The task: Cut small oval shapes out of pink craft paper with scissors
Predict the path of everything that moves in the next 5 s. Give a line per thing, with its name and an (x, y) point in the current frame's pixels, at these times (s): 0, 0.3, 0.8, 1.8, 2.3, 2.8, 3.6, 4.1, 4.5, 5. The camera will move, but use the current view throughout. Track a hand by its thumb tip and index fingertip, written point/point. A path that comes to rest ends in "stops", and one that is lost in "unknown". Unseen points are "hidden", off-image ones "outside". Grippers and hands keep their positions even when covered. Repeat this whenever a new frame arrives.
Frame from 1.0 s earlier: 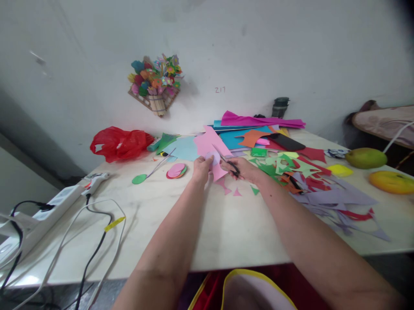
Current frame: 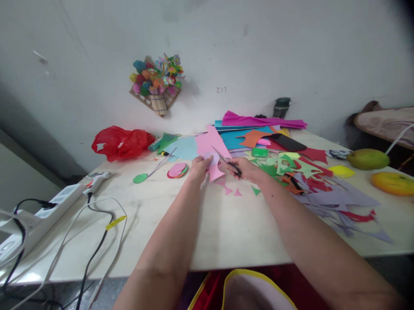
left hand: (214, 156)/(210, 160) (214, 156)/(210, 160) (214, 156)/(208, 160) (214, 159)/(212, 161) (213, 159)/(210, 161) (215, 161)/(215, 162) (214, 161)/(214, 164) (214, 162)/(214, 164) stops
right hand: (225, 161)/(226, 169) (225, 162)/(228, 169) (224, 166)/(227, 166) (228, 166)/(227, 165) (228, 170)/(228, 166) (226, 167)/(228, 166) (227, 165)/(224, 163) (229, 168)/(225, 164) (229, 168)/(230, 165) (228, 172)/(225, 166)

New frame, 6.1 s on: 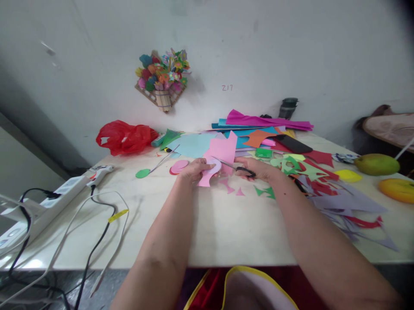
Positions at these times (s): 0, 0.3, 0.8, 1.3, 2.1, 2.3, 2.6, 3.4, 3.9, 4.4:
black-handled scissors: (236, 168) (237, 169) (239, 169) (234, 172) (237, 177) stops
pink craft paper sheet: (221, 153) (221, 155) (200, 150) (213, 149) (228, 155) (229, 156) (231, 152) (238, 149) stops
lavender oval paper template: (215, 164) (216, 165) (202, 154) (214, 157) (227, 167) (227, 166) (226, 163) (232, 154) stops
left hand: (217, 166)/(217, 170) (217, 167)/(215, 171) (204, 151)/(199, 155) (215, 156)/(208, 159) (229, 165)/(221, 166) (229, 164)/(220, 165) (229, 162)/(225, 163) (230, 163)/(230, 156) (229, 152)/(233, 154) (229, 153)/(231, 155)
right hand: (234, 174)/(227, 167) (235, 176)/(228, 168) (235, 175)/(240, 175) (238, 176)/(236, 174) (227, 164)/(233, 170) (229, 163)/(233, 170) (229, 160)/(233, 168) (238, 153)/(240, 161) stops

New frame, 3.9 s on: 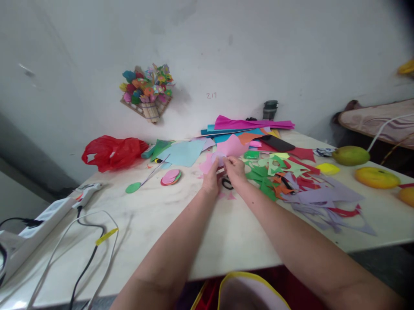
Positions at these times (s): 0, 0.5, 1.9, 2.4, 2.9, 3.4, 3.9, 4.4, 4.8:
black-handled scissors: (226, 182) (226, 182) (226, 182) (224, 178) (233, 168) (223, 159) (219, 172) stops
pink craft paper sheet: (225, 152) (225, 151) (220, 155) (210, 157) (202, 155) (202, 155) (202, 155) (208, 154) (213, 153)
lavender oval paper template: (219, 159) (218, 159) (211, 162) (201, 162) (193, 161) (193, 162) (194, 161) (199, 161) (202, 160)
left hand: (217, 159)/(221, 160) (217, 159)/(219, 160) (213, 160)/(208, 161) (203, 160)/(200, 160) (195, 160)/(190, 159) (195, 160)/(191, 159) (196, 160)/(193, 159) (201, 160)/(198, 159) (205, 160)/(203, 159)
right hand: (223, 158)/(225, 166) (224, 158)/(226, 166) (218, 164)/(220, 170) (229, 182)/(225, 178) (236, 172)/(235, 170) (218, 159)/(221, 163) (213, 174)/(221, 178) (210, 172)/(217, 175) (210, 168)/(214, 173)

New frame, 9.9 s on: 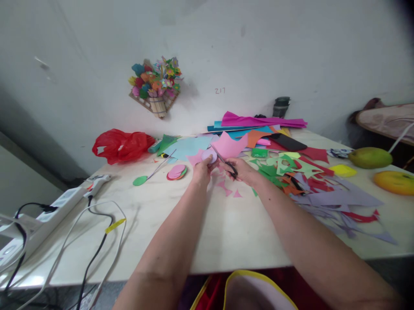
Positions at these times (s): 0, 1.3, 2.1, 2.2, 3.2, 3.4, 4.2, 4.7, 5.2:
pink craft paper sheet: (223, 148) (223, 151) (222, 152) (222, 152) (221, 155) (221, 155) (219, 158) (219, 159) (218, 161)

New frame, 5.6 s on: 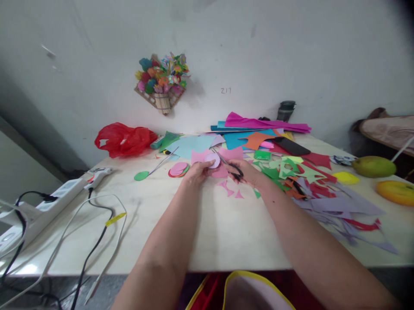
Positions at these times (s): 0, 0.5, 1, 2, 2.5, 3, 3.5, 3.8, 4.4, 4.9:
pink craft paper sheet: (221, 162) (221, 164) (220, 167) (219, 168) stops

